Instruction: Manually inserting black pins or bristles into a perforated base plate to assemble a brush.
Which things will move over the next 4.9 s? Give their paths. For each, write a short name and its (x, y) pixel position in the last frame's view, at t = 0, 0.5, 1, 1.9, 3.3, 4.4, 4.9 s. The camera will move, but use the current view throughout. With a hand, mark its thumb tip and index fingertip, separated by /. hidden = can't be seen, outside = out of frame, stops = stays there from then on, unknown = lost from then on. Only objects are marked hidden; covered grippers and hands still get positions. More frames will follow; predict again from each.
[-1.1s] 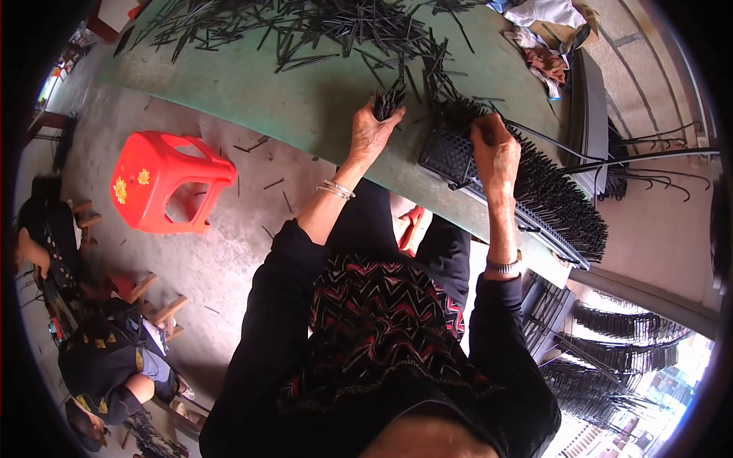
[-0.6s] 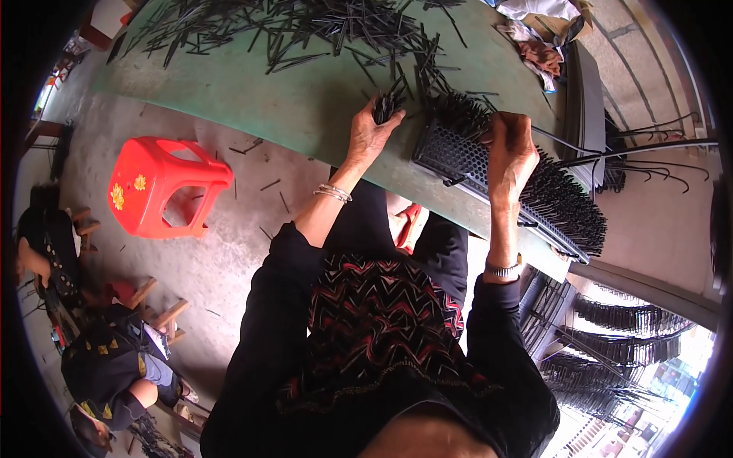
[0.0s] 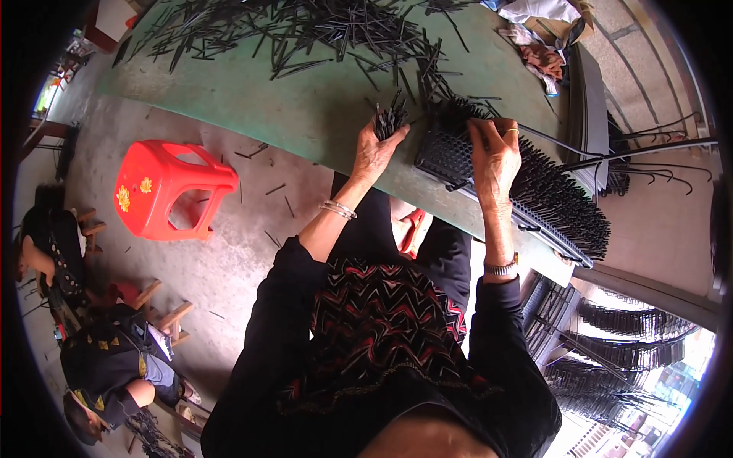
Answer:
bundle of black pins: (388, 120) (395, 130) (395, 131) (393, 134) (403, 177) (415, 189) (418, 190)
left hand: (406, 128)/(398, 123) (411, 136)/(401, 134) (410, 137)/(401, 130) (408, 143)/(402, 137) (422, 164)/(426, 166) (436, 184)/(436, 187) (439, 187)/(440, 188)
right hand: (474, 127)/(477, 122) (471, 132)/(474, 126) (463, 121)/(470, 108) (474, 116)/(476, 110) (485, 131)/(488, 125) (446, 155)/(447, 152) (453, 170)/(452, 167)

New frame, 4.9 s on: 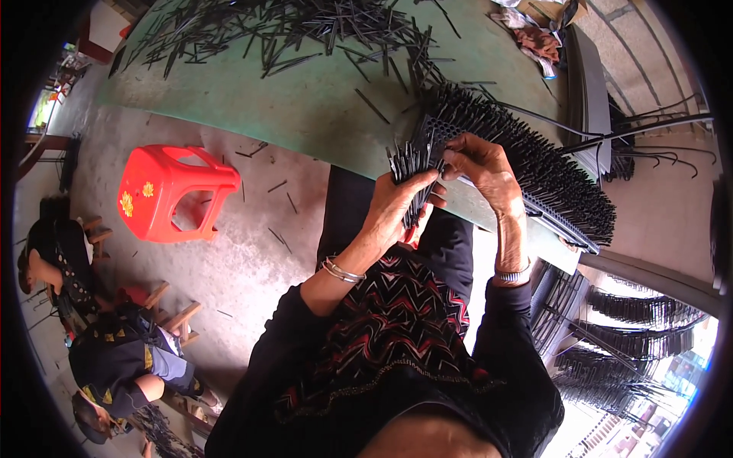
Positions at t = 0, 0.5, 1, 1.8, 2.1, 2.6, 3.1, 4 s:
bundle of black pins: (412, 177) (411, 175) (399, 171) (403, 180) (402, 178) (407, 182) (408, 182) (413, 182)
left hand: (433, 173)/(436, 174) (433, 173)/(435, 176) (417, 162)/(417, 164) (422, 173)/(423, 179) (420, 171)/(423, 175) (428, 172)/(430, 173) (431, 172)/(431, 174) (432, 171)/(435, 181)
right hand: (447, 154)/(446, 152) (452, 158)/(448, 153) (482, 123)/(480, 119) (451, 108)/(450, 100) (447, 103)/(446, 96) (451, 128)/(455, 113) (470, 146)/(466, 142) (487, 120)/(487, 115)

